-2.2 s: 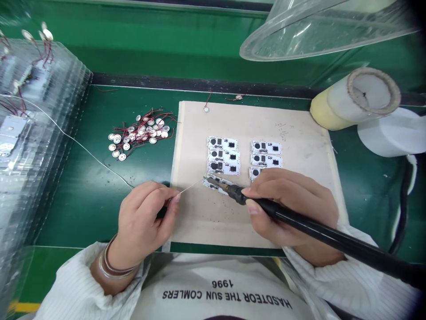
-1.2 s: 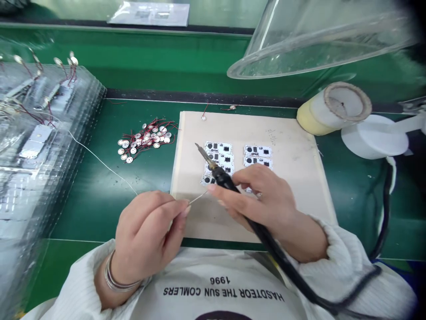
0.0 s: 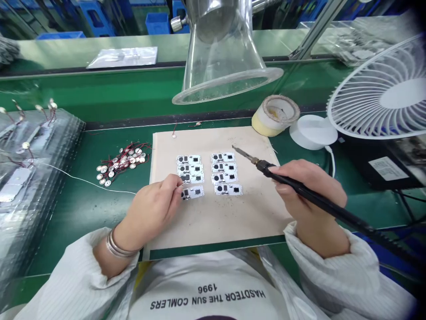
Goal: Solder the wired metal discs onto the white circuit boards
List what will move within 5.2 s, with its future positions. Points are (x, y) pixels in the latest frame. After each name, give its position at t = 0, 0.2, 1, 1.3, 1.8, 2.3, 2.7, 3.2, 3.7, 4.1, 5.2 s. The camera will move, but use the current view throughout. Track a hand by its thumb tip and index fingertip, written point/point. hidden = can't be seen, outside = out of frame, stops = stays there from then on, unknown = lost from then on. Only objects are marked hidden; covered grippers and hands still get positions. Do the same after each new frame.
black soldering iron: (302, 182) (316, 178) (293, 158) (291, 144) (285, 140) (278, 143) (274, 144) (272, 146) (271, 149) stops
thin silver solder wire: (110, 189) (118, 179) (133, 169) (131, 166) (129, 163) (135, 162) stops
left hand: (180, 188)/(180, 187) (186, 175)/(187, 179) (199, 165)/(202, 170) (191, 161)/(194, 164) (188, 165)/(187, 168) stops

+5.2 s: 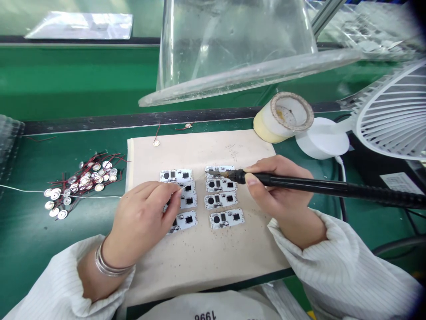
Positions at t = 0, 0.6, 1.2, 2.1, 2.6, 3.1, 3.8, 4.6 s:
black soldering iron: (293, 183) (291, 188) (297, 196) (225, 205) (213, 205) (242, 203) (316, 186) (293, 201)
thin silver solder wire: (93, 197) (93, 197) (93, 197) (183, 198) (152, 202) (97, 209) (81, 211) (93, 214)
left hand: (178, 191)/(177, 194) (179, 191)/(177, 194) (178, 191)/(177, 193) (178, 213)/(177, 202) unknown
right hand: (245, 176)/(249, 178) (244, 178)/(246, 180) (248, 181)/(250, 181) (209, 205)/(201, 198) (206, 204)/(193, 197) (228, 201)/(212, 191) (257, 185)/(258, 174) (250, 194)/(251, 193)

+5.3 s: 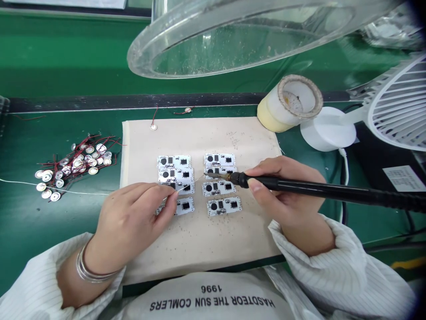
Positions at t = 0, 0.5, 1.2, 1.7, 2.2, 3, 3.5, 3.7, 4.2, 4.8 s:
black soldering iron: (293, 187) (296, 187) (291, 190) (305, 199) (304, 214) (293, 217) (293, 208) (294, 207) (301, 214) (293, 213)
thin silver solder wire: (83, 193) (84, 193) (84, 192) (84, 192) (86, 209) stops
left hand: (175, 192)/(171, 196) (172, 190)/(170, 195) (174, 190)/(172, 195) (171, 191)/(169, 197) (172, 212)/(169, 222) (171, 211)/(169, 220) (172, 210)/(168, 218) (172, 212)/(168, 218) (173, 210)/(169, 217) (175, 209)/(170, 216)
right hand: (248, 179)/(249, 177) (252, 179)/(251, 177) (248, 181)/(248, 182) (255, 188)/(258, 185) (257, 203)/(257, 202) (250, 207)/(248, 206) (250, 200)/(250, 198) (249, 199)/(250, 196) (255, 204)/(259, 205) (249, 202)/(249, 204)

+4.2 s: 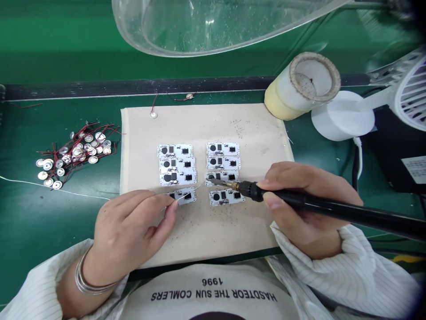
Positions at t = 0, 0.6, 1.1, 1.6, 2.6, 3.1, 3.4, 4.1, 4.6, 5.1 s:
black soldering iron: (313, 204) (304, 203) (316, 214) (310, 213) (308, 214) (335, 217) (246, 250) (336, 173) (322, 186) (311, 180)
thin silver solder wire: (83, 196) (85, 195) (83, 195) (83, 195) (84, 196) (82, 196) (60, 221) (66, 222) (71, 219) (71, 218)
left hand: (174, 200)/(170, 206) (176, 198)/(171, 205) (174, 198)/(171, 206) (175, 199)/(173, 206) (176, 197)/(174, 206) (174, 199)/(171, 206) (178, 237)/(176, 241) (171, 209)/(169, 218) (171, 207)/(170, 212) (171, 206)/(171, 211)
right hand: (261, 194)/(266, 194) (254, 191)/(255, 193) (264, 199)/(265, 198) (257, 198)/(259, 198) (256, 200)/(256, 200) (275, 202)/(278, 202) (229, 215)/(207, 213) (277, 164)/(278, 160) (263, 181)/(264, 181) (259, 175)/(259, 178)

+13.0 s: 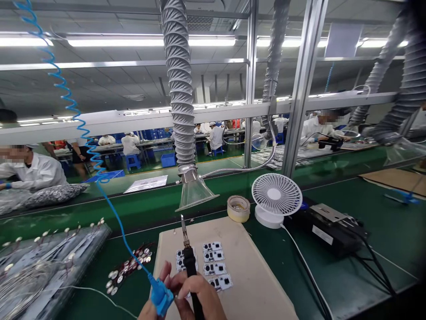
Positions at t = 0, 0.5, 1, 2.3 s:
black soldering iron: (191, 271) (186, 290) (185, 319) (254, 319)
thin silver solder wire: (100, 292) (100, 292) (100, 292) (146, 280)
right hand: (177, 298)/(174, 297) (168, 318)/outside outside outside

